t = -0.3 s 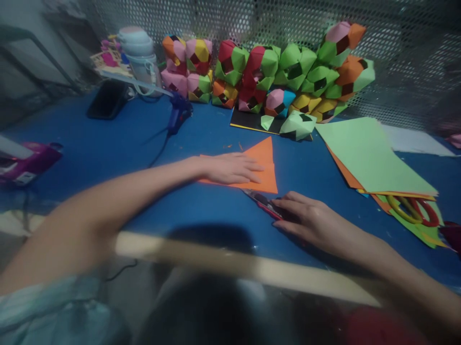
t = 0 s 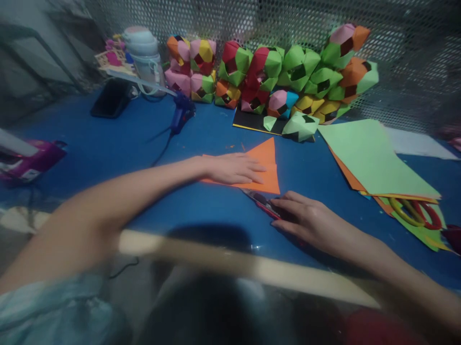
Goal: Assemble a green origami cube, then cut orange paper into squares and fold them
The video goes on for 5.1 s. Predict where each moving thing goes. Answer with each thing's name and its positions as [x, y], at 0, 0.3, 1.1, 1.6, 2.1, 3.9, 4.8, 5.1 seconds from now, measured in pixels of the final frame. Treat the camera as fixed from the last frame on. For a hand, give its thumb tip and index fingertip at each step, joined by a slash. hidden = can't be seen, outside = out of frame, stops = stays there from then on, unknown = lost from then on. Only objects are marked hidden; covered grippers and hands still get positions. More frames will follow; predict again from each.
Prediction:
red and black utility knife: [267, 206] [264, 205] [257, 204] [259, 205] [257, 205] [242, 204] [238, 207] [237, 207]
left hand: [251, 182]/[261, 185] [249, 183]/[260, 185] [251, 184]/[260, 186] [246, 177]/[248, 180] [231, 179]/[242, 176] [231, 175]/[240, 172] [232, 175]/[242, 172] unknown
right hand: [273, 218]/[265, 207] [270, 219]/[264, 209] [260, 216]/[256, 210] [264, 217]/[259, 207] [264, 216]/[258, 206] [245, 215]/[239, 202] [240, 217]/[238, 211] [238, 217]/[238, 211]

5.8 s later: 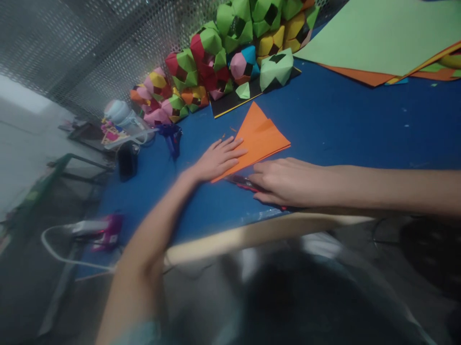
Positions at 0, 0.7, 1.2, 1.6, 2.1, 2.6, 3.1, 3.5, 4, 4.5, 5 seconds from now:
red and black utility knife: [251, 185] [250, 186] [250, 185] [247, 187] [246, 188] [246, 189] [264, 131] [304, 103] [313, 110] stops
orange paper strip: hidden hidden hidden hidden hidden hidden hidden hidden hidden [326, 72] [348, 66]
right hand: [258, 192]/[257, 188] [257, 192]/[259, 191] [257, 189]/[259, 188] [254, 195]/[253, 191] [252, 197]/[247, 191] [251, 198]/[248, 192] [270, 144]/[271, 142] [307, 110]/[311, 109] [269, 135]/[261, 129] [370, 52]/[361, 65] [385, 32]/[379, 27]

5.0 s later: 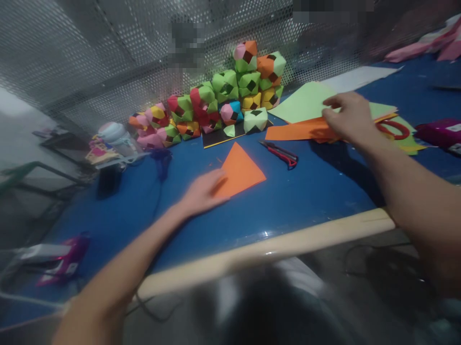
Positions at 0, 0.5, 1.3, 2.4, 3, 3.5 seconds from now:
red and black utility knife: [282, 154] [282, 154] [282, 154] [282, 154] [285, 143] [293, 140]
left hand: [230, 197]/[227, 175] [224, 190]/[226, 172] [215, 176]/[212, 164] [202, 174]/[200, 169] [201, 177]/[199, 168] unknown
right hand: [322, 114]/[320, 109] [252, 165]/[247, 163] [261, 160]/[255, 143] [263, 157]/[259, 158] [284, 144]/[289, 146] [260, 156]/[261, 161]

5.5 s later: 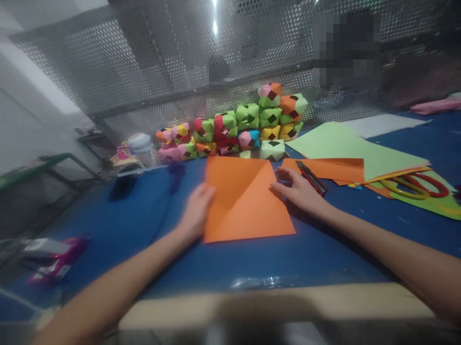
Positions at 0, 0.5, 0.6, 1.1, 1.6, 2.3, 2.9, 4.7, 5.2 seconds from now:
orange paper sheet: [246, 197] [250, 206] [250, 206] [248, 209] [249, 202] [254, 205] stops
right hand: [269, 184]/[271, 173] [273, 187]/[275, 182] [275, 187]/[279, 186] [272, 189]/[276, 190] [274, 190]/[274, 190] [286, 191]/[280, 189] [287, 206]/[283, 210] [302, 217]/[297, 225] [313, 214]/[298, 227]

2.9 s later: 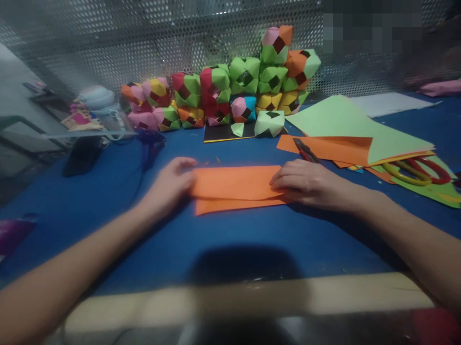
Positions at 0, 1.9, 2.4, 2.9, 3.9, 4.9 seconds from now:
left hand: [198, 179]/[196, 165] [205, 195]/[206, 172] [204, 196]/[205, 175] [204, 195]/[206, 175] [201, 198]/[211, 178] [216, 221]/[228, 211]
right hand: [280, 189]/[275, 193] [296, 201]/[288, 209] [308, 198]/[289, 211] [307, 199]/[291, 213] [303, 199]/[288, 211] [300, 200]/[293, 214]

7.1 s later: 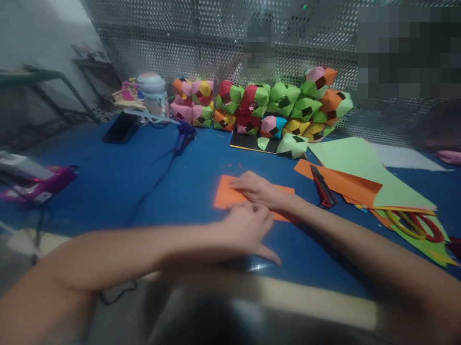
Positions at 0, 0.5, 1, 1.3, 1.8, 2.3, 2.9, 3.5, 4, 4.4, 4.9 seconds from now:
orange paper sheet: [252, 197] [255, 197] [253, 198] [251, 200] [251, 199] [255, 197] [252, 198] [252, 198] [252, 198] [252, 198] [261, 171]
left hand: [283, 267]/[264, 218] [283, 268]/[263, 218] [282, 266]/[262, 219] [284, 266]/[263, 219] [284, 265]/[264, 218] [283, 265]/[263, 217] [281, 262]/[264, 216] [284, 264]/[264, 217] [285, 265]/[263, 217] [285, 265]/[263, 218] [273, 206]/[258, 198]
right hand: [240, 189]/[227, 191] [286, 202]/[270, 198] [262, 192]/[248, 190] [240, 186]/[231, 188] [240, 185]/[228, 184] [293, 197]/[277, 194] [277, 197]/[266, 184] [275, 198]/[268, 179] [221, 197]/[212, 176] [252, 173]/[247, 166] [290, 173]/[290, 174]

